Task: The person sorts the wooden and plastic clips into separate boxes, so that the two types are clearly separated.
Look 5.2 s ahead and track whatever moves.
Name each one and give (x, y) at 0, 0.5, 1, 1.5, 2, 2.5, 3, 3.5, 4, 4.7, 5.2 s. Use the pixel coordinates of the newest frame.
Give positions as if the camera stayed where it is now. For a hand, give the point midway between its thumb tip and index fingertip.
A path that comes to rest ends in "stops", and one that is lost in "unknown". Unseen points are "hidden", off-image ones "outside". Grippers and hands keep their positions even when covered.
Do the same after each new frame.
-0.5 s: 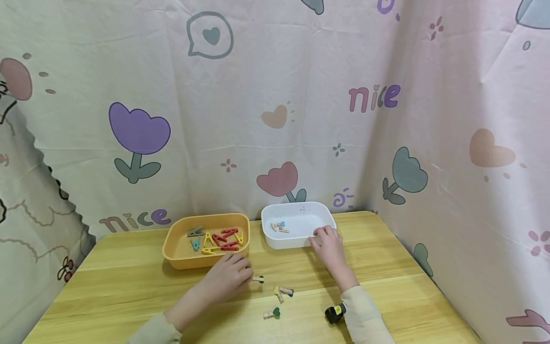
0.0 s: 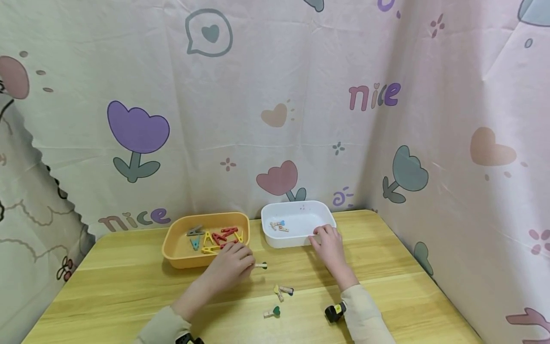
wooden clip with dark green tip: (261, 266) (265, 256) (270, 246) (278, 236) (284, 228) (288, 218) (287, 214) (290, 209) (291, 209) (297, 230) (297, 230)
left hand: (247, 269) (252, 260) (259, 249) (266, 240) (272, 231) (276, 223) (276, 218) (280, 214) (281, 213) (282, 213) (279, 216)

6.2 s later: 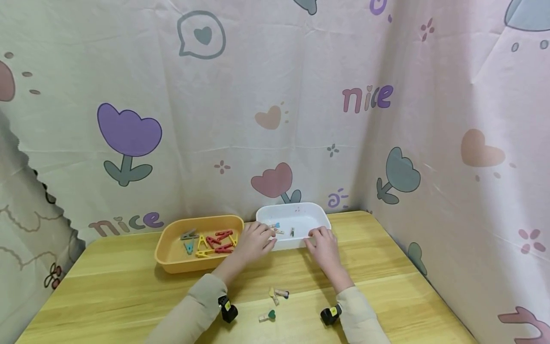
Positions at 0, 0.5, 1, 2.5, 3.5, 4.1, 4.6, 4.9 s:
wooden clip with yellow tip: (274, 296) (274, 296) (274, 296) (275, 298) (278, 294) (278, 280) (279, 265) (280, 260)
left hand: (269, 240) (266, 257) (267, 280) (267, 295) (268, 292) (269, 279) (269, 263) (270, 260)

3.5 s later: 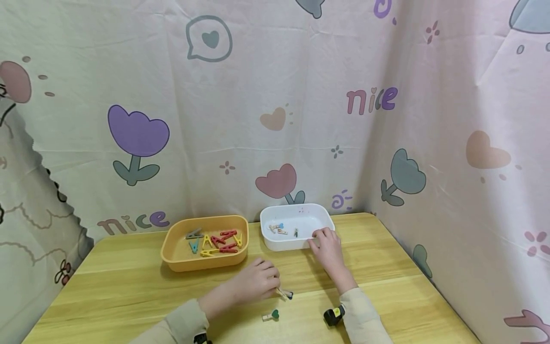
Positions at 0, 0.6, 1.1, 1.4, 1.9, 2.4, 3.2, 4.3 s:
wooden clip with yellow tip: (282, 293) (282, 280) (282, 265) (284, 260) (285, 251) (289, 239) (292, 220) (291, 208)
left hand: (272, 291) (272, 278) (273, 263) (274, 259) (275, 253) (279, 242) (282, 221) (281, 210)

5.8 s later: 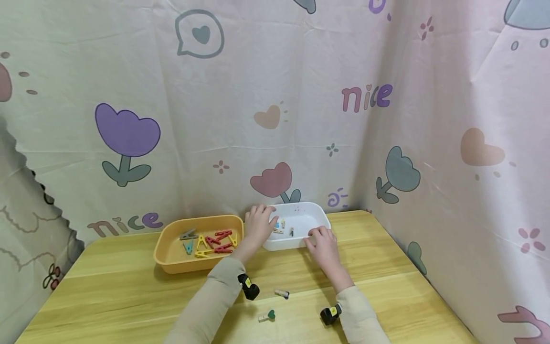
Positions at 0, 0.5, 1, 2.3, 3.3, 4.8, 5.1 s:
wooden clip with dark blue tip: (282, 293) (282, 293) (282, 293) (282, 293) (282, 292) (279, 255) (280, 246)
left hand: (271, 215) (269, 226) (268, 241) (271, 292) (272, 293) (270, 255) (270, 245)

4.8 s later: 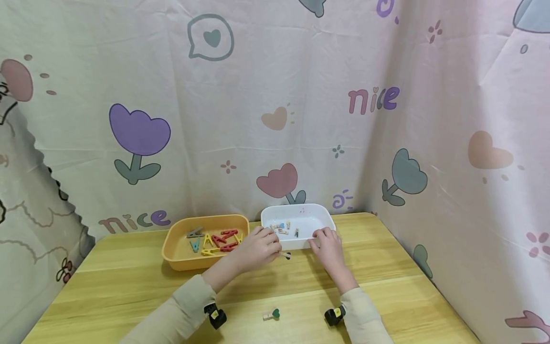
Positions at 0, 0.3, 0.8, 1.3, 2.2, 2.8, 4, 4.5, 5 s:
wooden clip with dark blue tip: (284, 254) (285, 245) (288, 229) (289, 216) (295, 203) (295, 203) (304, 223) stops
left hand: (275, 254) (275, 245) (277, 231) (279, 218) (287, 207) (287, 207) (284, 211) (282, 219) (277, 234)

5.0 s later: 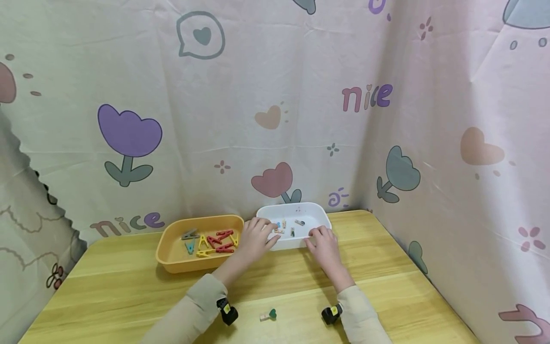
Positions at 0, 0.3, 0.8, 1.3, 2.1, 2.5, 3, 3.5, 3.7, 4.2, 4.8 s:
wooden clip with green heart: (268, 315) (268, 315) (268, 315) (268, 315) (270, 316) (270, 311) (273, 298) (275, 279) (276, 274) (277, 261) (279, 246)
left hand: (273, 234) (267, 248) (263, 276) (265, 308) (262, 322) (263, 317) (267, 302) (268, 284) (269, 278) (270, 266) (273, 251)

